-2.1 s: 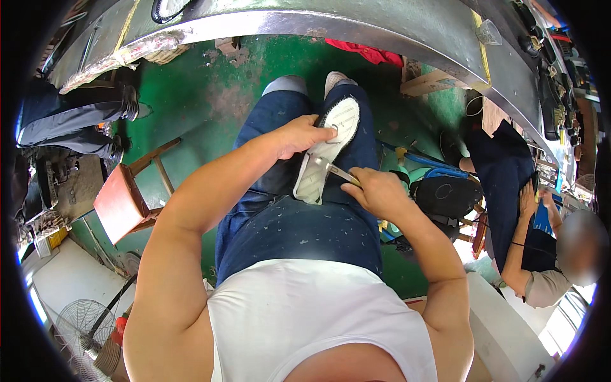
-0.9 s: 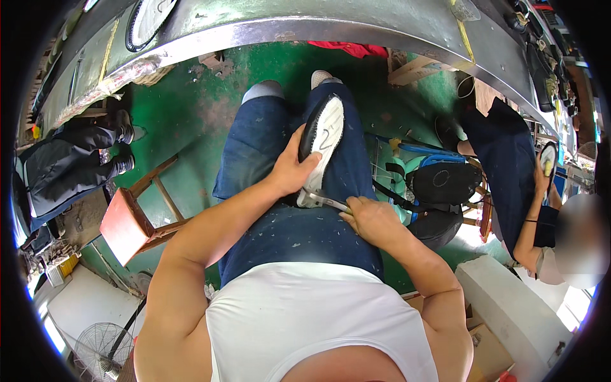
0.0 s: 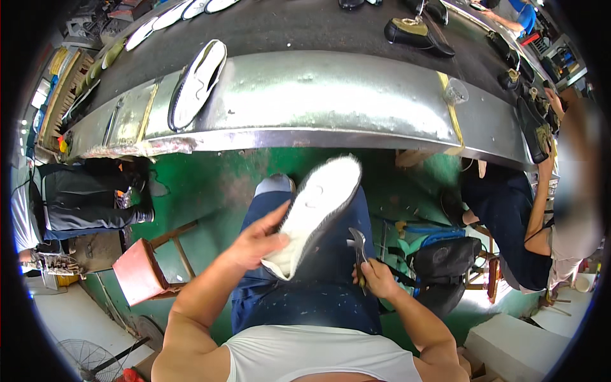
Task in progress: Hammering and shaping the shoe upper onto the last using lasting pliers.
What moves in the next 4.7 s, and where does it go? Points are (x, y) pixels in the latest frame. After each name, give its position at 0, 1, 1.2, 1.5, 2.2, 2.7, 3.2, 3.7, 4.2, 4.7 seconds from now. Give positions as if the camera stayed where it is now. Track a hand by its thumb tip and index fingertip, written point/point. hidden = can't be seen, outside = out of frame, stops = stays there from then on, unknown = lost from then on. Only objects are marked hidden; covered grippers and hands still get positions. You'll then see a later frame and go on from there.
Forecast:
metal lasting pliers: (360, 256) (360, 229) (363, 218) (396, 240) (355, 212) (350, 239) (353, 240) (356, 241) (317, 241) (314, 228)
black shoe with white insole: (313, 215) (357, 32) stops
black shoe with white insole: (197, 85) (197, 85) (197, 85) (197, 85) (197, 85) (197, 85) (193, 186) (307, 242) (289, 236) (289, 237)
black shoe with white insole: hidden outside outside outside (296, 6) (240, 121) stops
black shoe with white insole: hidden outside outside outside outside (215, 113) stops
left hand: (291, 237)/(297, 203) (292, 3)/(281, 2) outside outside (287, 14)/(260, 17) (208, 93)/(184, 81) (199, 218)/(196, 185) (334, 224)/(320, 194) (286, 219)/(287, 188) (281, 210)/(285, 190)
right hand: (363, 262)/(356, 270) (367, 231)/(356, 244) (368, 214)/(357, 229) (362, 206)/(351, 211) (360, 210)/(349, 227) (356, 239)/(346, 253) (358, 243)/(346, 253) (358, 249)/(348, 253) (321, 270)/(316, 257) (314, 244)/(315, 238)

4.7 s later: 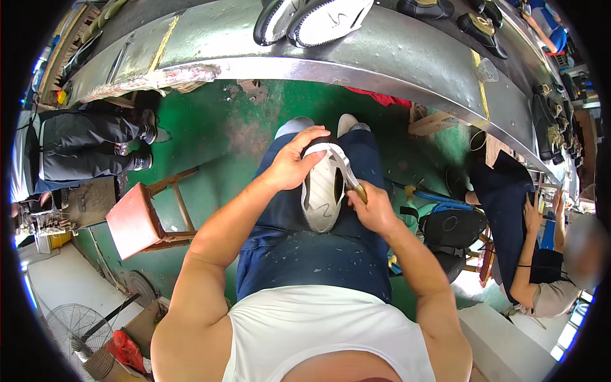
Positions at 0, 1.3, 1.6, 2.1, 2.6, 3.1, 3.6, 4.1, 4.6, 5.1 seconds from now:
metal lasting pliers: (350, 179) (380, 172) (357, 199) (354, 195) (368, 179) (360, 161) (374, 190) (387, 194) (364, 188) (365, 201)
black shoe with white insole: (323, 186) (345, 180) (349, 182) (340, 175) (344, 178) (343, 177) (344, 176) (332, 184) (343, 188) (346, 185)
left hand: (322, 154)/(328, 134) (328, 199)/(338, 163) (332, 208)/(329, 169) (316, 162)/(322, 163) (338, 177)/(343, 153) (340, 189)/(335, 160) (326, 209)/(321, 163) (353, 131)/(347, 141) (332, 167)/(334, 164) (354, 167)/(346, 158)
right hand: (350, 196)/(350, 190) (372, 199)/(379, 184) (374, 215)/(375, 192) (363, 218)/(364, 199) (376, 200)/(378, 197) (366, 175)/(372, 178) (373, 205)/(369, 210) (385, 218)/(383, 209) (377, 209)/(382, 197) (365, 212)/(358, 212)

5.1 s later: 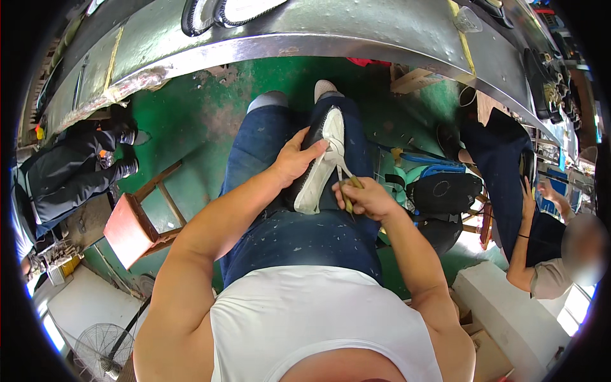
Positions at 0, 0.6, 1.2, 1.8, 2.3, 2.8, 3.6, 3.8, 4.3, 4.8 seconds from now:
metal lasting pliers: (344, 174) (355, 143) (340, 197) (337, 176) (362, 169) (362, 167) (362, 168) (367, 165) (332, 167) (341, 156)
black shoe with white insole: (319, 160) (320, 166) (323, 164) (322, 161) (338, 113) outside outside outside hidden hidden
black shoe with white insole: (250, 11) (250, 11) (250, 11) (250, 11) (250, 11) (268, 13) (297, 20) (301, 143) (303, 165) (312, 161)
left hand: (326, 140)/(319, 129) (333, 151)/(315, 136) (334, 153)/(319, 134) (319, 191)/(294, 138) (321, 143)/(317, 83) outside outside (307, 122)/(298, 64) (289, 135)/(290, 106) (304, 130)/(306, 105)
right hand: (345, 186)/(338, 186) (360, 157)/(366, 169) (352, 212)/(358, 209) (347, 193)/(354, 194) (369, 179)/(354, 186) (371, 174)/(353, 184) (367, 177)/(353, 183) (359, 186)/(357, 183) (332, 195)/(327, 186) (340, 181)/(334, 181)

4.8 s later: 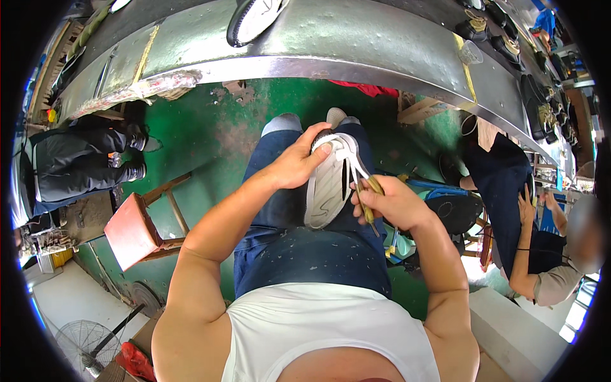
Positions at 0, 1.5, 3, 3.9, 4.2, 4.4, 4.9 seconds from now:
metal lasting pliers: (360, 174) (368, 165) (360, 183) (380, 184) (386, 189) (380, 190) (354, 188)
black shoe with white insole: (330, 180) (336, 181) (340, 175) (339, 171) (335, 159) (328, 181) (337, 184)
left hand: (328, 149)/(329, 128) (316, 190)/(326, 150) (328, 181)/(329, 157) (319, 207)/(315, 163) (341, 160)/(343, 118) (350, 132)/(344, 134) (320, 162)/(332, 162)
right hand: (359, 196)/(352, 198) (359, 189)/(372, 174) (366, 197)/(368, 185) (372, 203)/(373, 198) (376, 206)/(376, 200) (377, 210)/(376, 202) (367, 208)/(371, 192)

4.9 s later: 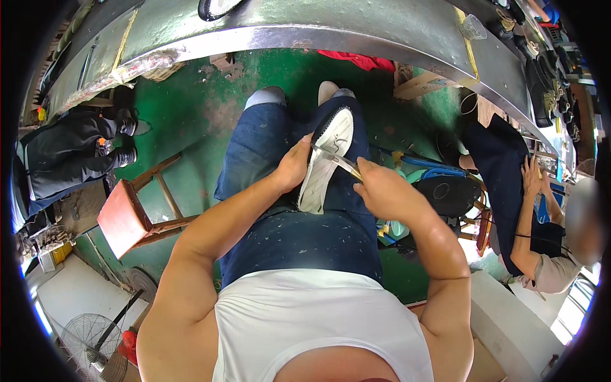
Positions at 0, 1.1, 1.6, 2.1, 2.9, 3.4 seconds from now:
metal lasting pliers: (343, 163) (375, 159) (351, 177) (346, 189) (332, 177) (364, 184)
left hand: (306, 136)/(321, 136) (335, 138)/(330, 136) (336, 147)/(336, 141) (324, 167)/(319, 137) (310, 169)/(294, 142) (324, 164)/(312, 137)
right hand: (357, 186)/(361, 168) (375, 175)/(370, 179) (362, 195)/(368, 194) (356, 197)/(359, 211) (339, 194)/(346, 184) (370, 196)/(369, 210)

